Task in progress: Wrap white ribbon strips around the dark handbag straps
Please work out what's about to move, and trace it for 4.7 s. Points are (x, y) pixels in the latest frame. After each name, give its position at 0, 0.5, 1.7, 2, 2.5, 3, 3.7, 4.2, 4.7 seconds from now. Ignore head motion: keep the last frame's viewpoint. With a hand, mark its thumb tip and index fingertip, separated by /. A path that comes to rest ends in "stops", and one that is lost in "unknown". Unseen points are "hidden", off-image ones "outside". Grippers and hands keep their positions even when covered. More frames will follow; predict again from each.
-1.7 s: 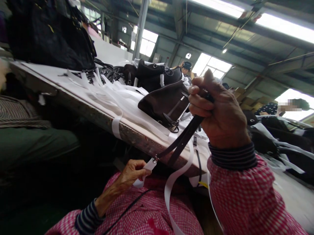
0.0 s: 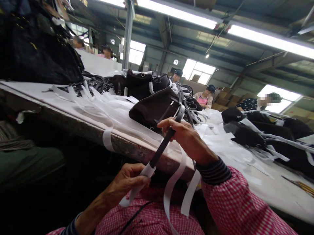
dark handbag strap: (166, 142) (176, 129) (177, 130) (177, 131) (176, 130) (172, 129) (172, 131) (173, 131) (174, 130)
long white ribbon sleeve: (138, 184) (141, 187) (140, 184) (139, 184) (151, 166) (150, 164) (150, 161) (151, 159) (140, 185)
left hand: (150, 178)/(152, 178) (159, 169)/(159, 173) (155, 170)/(157, 173) (154, 170)/(159, 172) (160, 174)/(161, 170) (162, 170)/(161, 169) (161, 163)/(157, 161) (156, 159)/(152, 153) (164, 168)/(161, 166)
right hand: (169, 121)/(160, 128) (165, 147)/(162, 148) (164, 153)/(165, 151) (164, 154)/(165, 150) (166, 153)/(168, 152) (159, 149)/(162, 148) (160, 144)/(162, 144) (161, 142)/(163, 143) (163, 149)/(164, 149)

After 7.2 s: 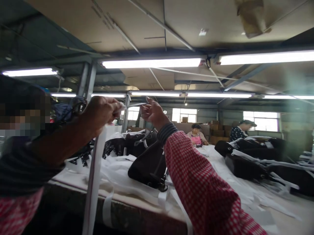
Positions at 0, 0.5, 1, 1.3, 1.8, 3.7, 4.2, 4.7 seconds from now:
dark handbag strap: (135, 105) (139, 108) (132, 81) (131, 96) (133, 109) hidden hidden hidden
long white ribbon sleeve: (96, 173) (86, 181) (108, 164) (108, 169) (117, 166) hidden hidden (88, 209)
left hand: (120, 109)/(119, 113) (113, 129)/(114, 136) (129, 77)/(132, 78) (127, 100)/(129, 101) unknown

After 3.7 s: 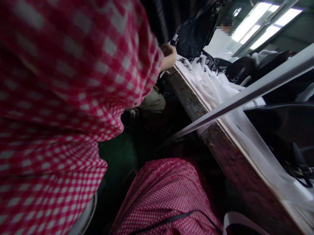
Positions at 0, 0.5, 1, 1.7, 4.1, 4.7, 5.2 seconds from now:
long white ribbon sleeve: hidden hidden (262, 108) outside hidden outside outside

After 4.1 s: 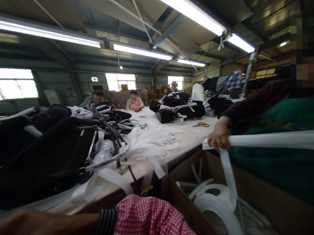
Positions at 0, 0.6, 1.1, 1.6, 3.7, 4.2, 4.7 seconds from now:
right hand: (204, 116)/(213, 126) outside unknown

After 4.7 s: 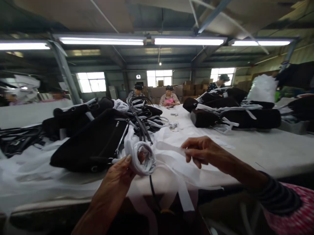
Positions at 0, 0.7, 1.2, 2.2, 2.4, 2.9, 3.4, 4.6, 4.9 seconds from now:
long white ribbon sleeve: hidden (63, 200) (77, 193) (107, 181) (109, 184) (111, 182) (104, 188) stops
short white ribbon strip: (171, 149) (86, 200) (94, 199) (118, 186) (118, 182) (116, 178) (111, 183) stops
right hand: (186, 152)/(183, 151) (95, 207)/(96, 197) (93, 204)/(98, 192) (116, 190)/(114, 197) (115, 185)/(115, 191) (115, 187)/(113, 190) (107, 180)/(113, 187) (108, 179)/(114, 185) (108, 182)/(115, 178)

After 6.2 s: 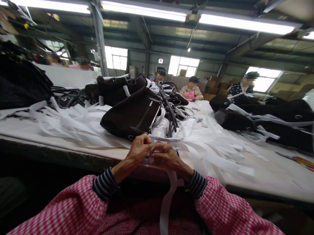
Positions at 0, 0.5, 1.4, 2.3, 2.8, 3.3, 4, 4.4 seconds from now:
long white ribbon sleeve: (149, 157) (149, 155) (147, 154) (138, 144) (136, 140) (137, 148) (140, 148) (139, 153)
short white ribbon strip: (151, 156) (151, 152) (149, 150) (147, 134) hidden hidden hidden hidden
left hand: (151, 147)/(150, 145) (151, 145)/(147, 143) (148, 154)/(149, 150) (146, 130)/(149, 133) (139, 126)/(137, 134) (139, 137)/(137, 141) (141, 137)/(140, 140) (145, 151)/(141, 150)
right hand: (151, 156)/(151, 155) (149, 160)/(151, 151) (151, 153)/(151, 156) (137, 143)/(135, 125) (140, 130)/(141, 127) (141, 140)/(138, 138) (146, 143)/(145, 138) (146, 142)/(144, 141)

